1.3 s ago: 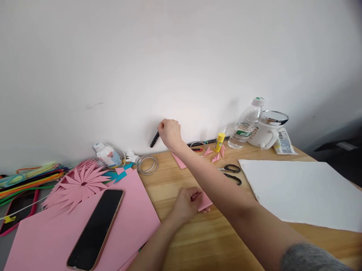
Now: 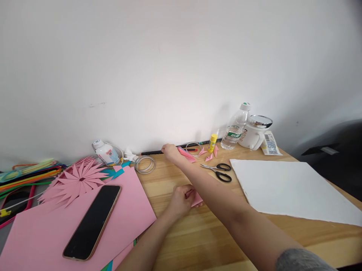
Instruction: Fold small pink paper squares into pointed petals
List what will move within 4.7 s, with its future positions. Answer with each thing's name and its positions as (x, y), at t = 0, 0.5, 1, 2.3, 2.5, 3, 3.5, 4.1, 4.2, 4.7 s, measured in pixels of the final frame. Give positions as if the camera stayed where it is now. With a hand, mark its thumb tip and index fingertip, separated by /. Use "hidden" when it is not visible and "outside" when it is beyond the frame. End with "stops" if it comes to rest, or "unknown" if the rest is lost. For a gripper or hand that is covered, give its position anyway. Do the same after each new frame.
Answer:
black marker pen: (154, 153) (150, 155) (149, 159) (153, 157) stops
small folded pink paper: (196, 199) (192, 203) (195, 198) (199, 187) stops
left hand: (195, 195)/(202, 199) (192, 199)/(193, 203) (197, 191)/(200, 198) (198, 185)/(201, 188) (199, 185)/(200, 188) stops
right hand: (162, 152)/(164, 149) (156, 160)/(158, 155) (161, 157)/(157, 154) (202, 180)/(201, 182) (203, 182)/(202, 182) (202, 180)/(201, 183) (202, 179)/(201, 183) (203, 180)/(201, 183) (204, 180)/(201, 183) (205, 183)/(201, 183)

